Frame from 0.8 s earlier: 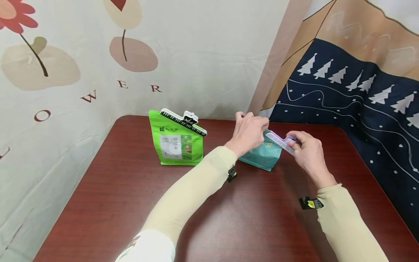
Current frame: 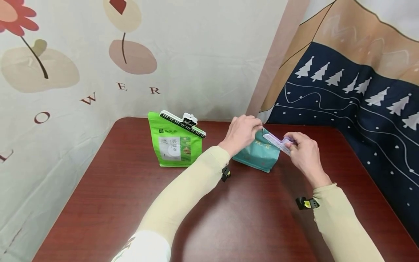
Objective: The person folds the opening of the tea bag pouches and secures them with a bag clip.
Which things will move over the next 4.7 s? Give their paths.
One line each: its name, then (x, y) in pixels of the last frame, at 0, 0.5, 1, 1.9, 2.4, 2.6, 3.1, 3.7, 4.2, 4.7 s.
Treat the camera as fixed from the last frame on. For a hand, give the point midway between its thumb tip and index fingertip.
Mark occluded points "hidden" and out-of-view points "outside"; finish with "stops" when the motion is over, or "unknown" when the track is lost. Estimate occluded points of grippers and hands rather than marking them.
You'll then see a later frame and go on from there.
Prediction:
light purple bag clip: (278, 143) (277, 142) (277, 144) (274, 141) (271, 139) (270, 138) (268, 136) (267, 135) (266, 135) (264, 132)
left hand: (257, 129) (257, 129) (249, 124) (246, 128) stops
right hand: (282, 140) (280, 139) (279, 138) (276, 135) (274, 133) (274, 132) (271, 131) (270, 129) (269, 128) (268, 127)

